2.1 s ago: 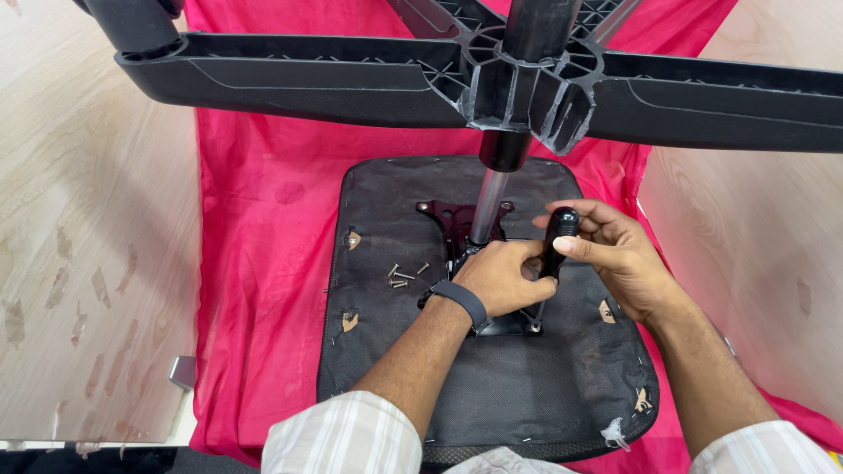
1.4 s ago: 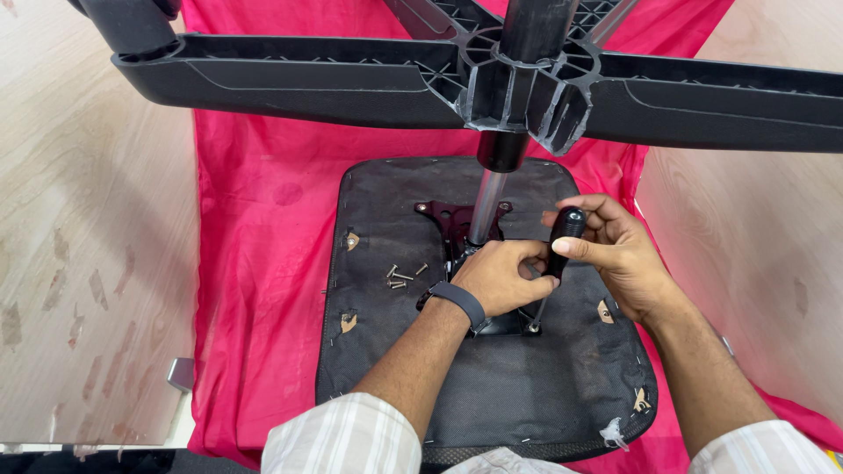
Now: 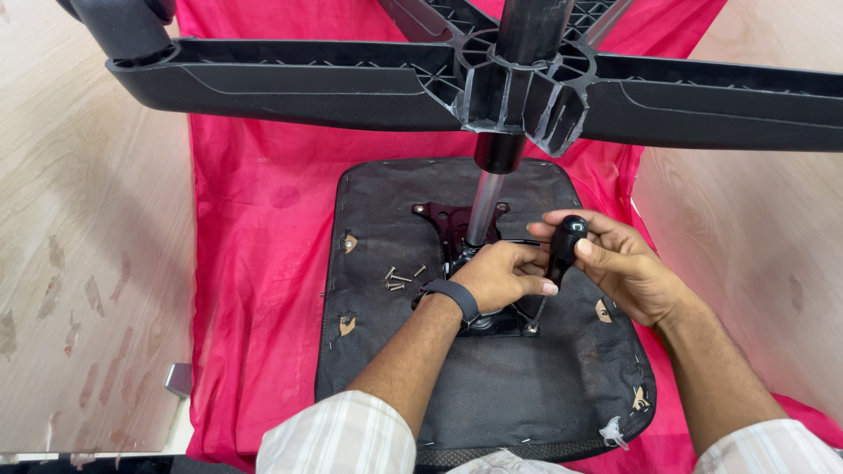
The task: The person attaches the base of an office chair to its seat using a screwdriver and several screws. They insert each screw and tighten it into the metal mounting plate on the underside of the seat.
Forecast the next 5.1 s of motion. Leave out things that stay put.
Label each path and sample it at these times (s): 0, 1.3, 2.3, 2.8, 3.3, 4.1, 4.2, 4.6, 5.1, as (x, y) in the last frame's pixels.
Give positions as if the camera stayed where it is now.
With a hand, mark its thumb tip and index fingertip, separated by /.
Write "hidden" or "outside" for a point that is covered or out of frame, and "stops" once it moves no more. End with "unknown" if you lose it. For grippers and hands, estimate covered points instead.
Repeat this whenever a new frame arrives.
black-handled screwdriver: (561, 258) (559, 256) (563, 262) (578, 265) (574, 263) (573, 251) stops
left hand: (554, 289)/(553, 267) (549, 286)/(553, 267) (554, 305)/(547, 272) (571, 305)/(561, 280) (557, 298)/(561, 275) (567, 300)/(560, 274) (566, 299)/(555, 279) (564, 303)/(559, 284) (561, 301)/(551, 282)
right hand: (579, 243)/(550, 218) (597, 230)/(542, 207) (562, 262)/(567, 227) (616, 227)/(559, 225) (587, 255)/(556, 231) (565, 266)/(561, 227) (558, 263)/(567, 235) (554, 238)/(584, 233) (559, 253)/(572, 216)

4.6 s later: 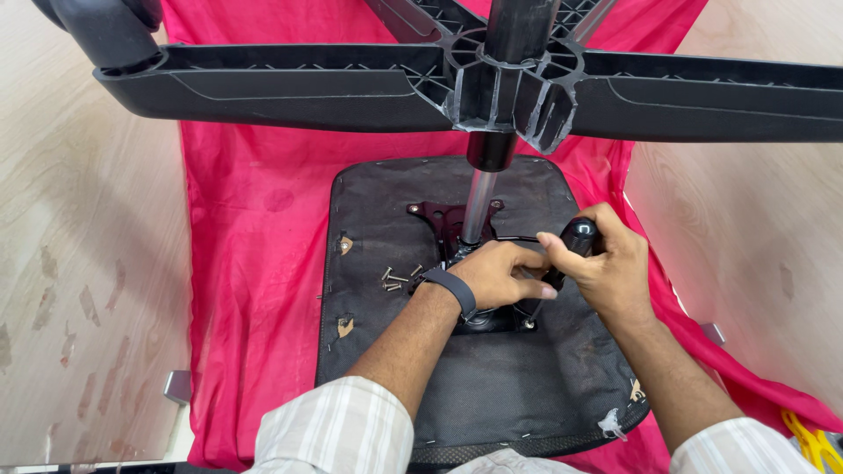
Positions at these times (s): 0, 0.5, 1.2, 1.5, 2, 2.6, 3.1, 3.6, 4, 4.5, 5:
black-handled screwdriver: (569, 250) (564, 248) (556, 264) (545, 253) (545, 271) (559, 263) (570, 264) (588, 270) (572, 264) (559, 258) (568, 259)
left hand: (555, 300)/(550, 282) (553, 299)/(542, 281) (549, 314)/(538, 282) (546, 308)/(537, 279) (536, 325)/(530, 295) (543, 312)/(541, 280) (532, 251)/(539, 248) (538, 263)/(538, 253) (563, 302)/(555, 278) (557, 306)/(539, 278) (549, 299)/(553, 284)
right hand: (543, 237)/(573, 231) (549, 252)/(560, 215) (524, 257)/(558, 242) (532, 262)/(536, 213) (510, 278)/(530, 260) (524, 272)/(549, 241) (551, 268)/(562, 251) (566, 250)/(597, 247) (543, 249)/(570, 240) (548, 273)/(551, 231) (542, 259)/(579, 241)

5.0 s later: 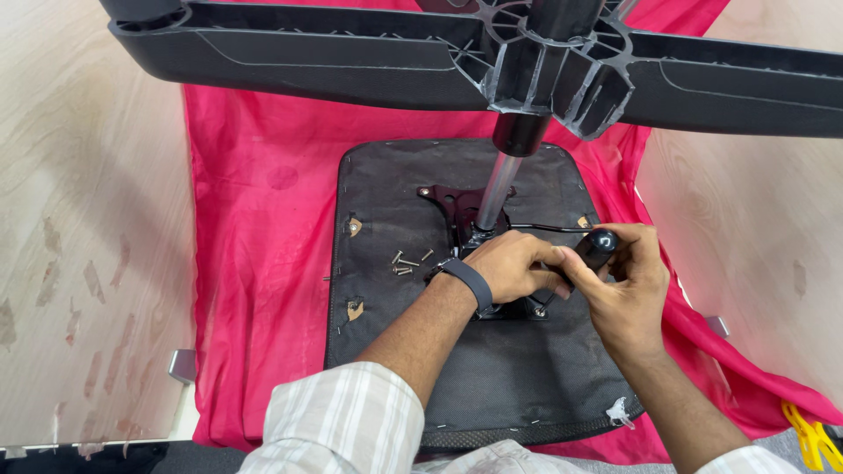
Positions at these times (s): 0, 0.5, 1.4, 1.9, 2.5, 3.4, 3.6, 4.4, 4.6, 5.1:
black-handled screwdriver: (589, 254) (579, 252) (559, 251) (578, 248) (570, 253) (600, 262) (600, 261) (593, 264) (585, 271) (585, 278)
left hand: (566, 293)/(570, 278) (569, 300)/(556, 279) (552, 292)/(548, 276) (567, 296)/(560, 265) (552, 286)/(555, 274) (565, 287)/(569, 274) (565, 292)/(566, 274) (543, 322)/(532, 315) (552, 330)/(547, 307) (563, 318)/(552, 295)
right hand: (563, 252)/(602, 236) (556, 267)/(568, 220) (559, 266)/(554, 225) (563, 260)/(578, 209) (564, 264)/(562, 225) (575, 241)/(614, 240) (574, 242)/(616, 246) (565, 265)/(578, 245) (557, 261)/(578, 255) (556, 259)/(580, 262)

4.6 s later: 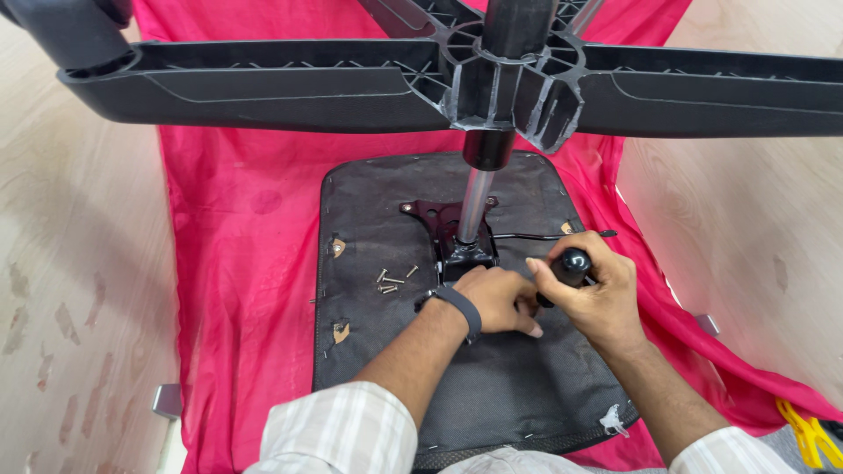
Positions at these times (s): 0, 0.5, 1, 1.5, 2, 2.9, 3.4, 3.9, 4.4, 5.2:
black-handled screwdriver: (564, 274) (563, 281) (558, 267) (569, 267) (566, 267) (553, 265) (557, 264) (548, 255) (582, 263) (563, 269)
left hand: (538, 335)/(533, 312) (546, 322)/(535, 300) (542, 317)/(540, 289) (552, 309)/(550, 292) (547, 305)/(554, 289) (547, 312)/(529, 295) (548, 308)/(542, 294) (552, 303)/(545, 281) (556, 301)/(566, 285) (558, 313)/(545, 285)
right hand: (533, 266)/(554, 260) (533, 265)/(556, 267) (538, 285)/(536, 251) (543, 274)/(562, 254) (535, 259)/(569, 249) (541, 282)/(542, 236) (532, 270)/(552, 233) (551, 257)/(556, 201) (555, 248)/(578, 241) (584, 270)/(561, 232)

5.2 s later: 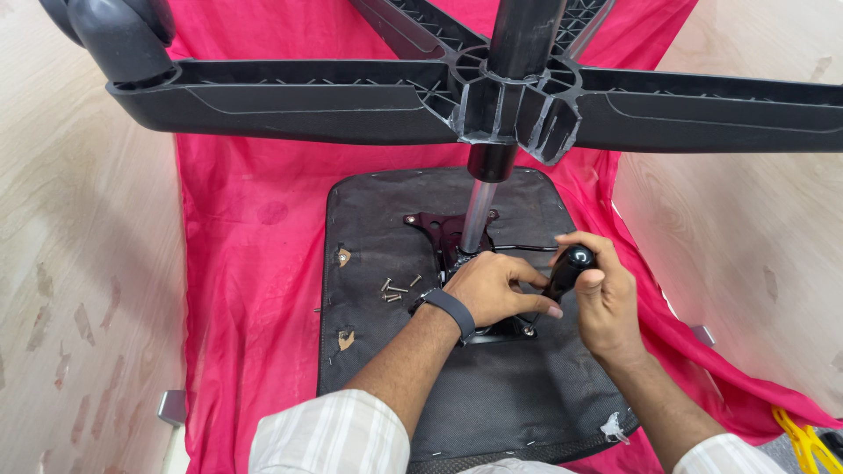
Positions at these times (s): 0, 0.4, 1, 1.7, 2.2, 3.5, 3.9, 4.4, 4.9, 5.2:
left hand: (559, 318)/(546, 289) (549, 302)/(549, 291) (540, 299)/(544, 301) (541, 323)/(533, 304) (536, 336)/(530, 325) (545, 325)/(535, 308) (546, 326)/(546, 308) (546, 322)/(544, 316) (544, 323)/(549, 316) (547, 322)/(551, 314)
right hand: (584, 274)/(561, 237) (558, 267)/(539, 239) (539, 261)/(552, 263) (555, 276)/(559, 224) (533, 278)/(562, 255) (544, 270)/(551, 253) (539, 265)/(571, 261) (546, 280)/(556, 235) (540, 271)/(570, 277) (542, 263)/(572, 283)

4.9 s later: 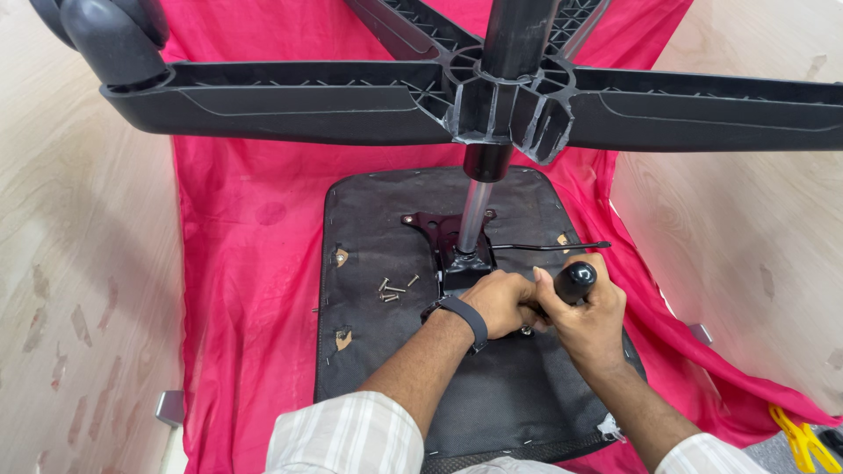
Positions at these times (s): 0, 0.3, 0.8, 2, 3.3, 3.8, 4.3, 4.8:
left hand: (541, 324)/(546, 317) (544, 323)/(548, 316) (535, 338)/(536, 324) (537, 338)/(533, 323) (541, 331)/(533, 326) (535, 335)/(534, 325) (535, 329)/(532, 327) (538, 333)/(538, 323)
right hand: (537, 272)/(566, 279) (538, 264)/(569, 284) (534, 264)/(565, 287) (559, 266)/(581, 252) (537, 259)/(563, 275) (543, 257)/(569, 272) (554, 270)/(563, 239) (542, 273)/(578, 249)

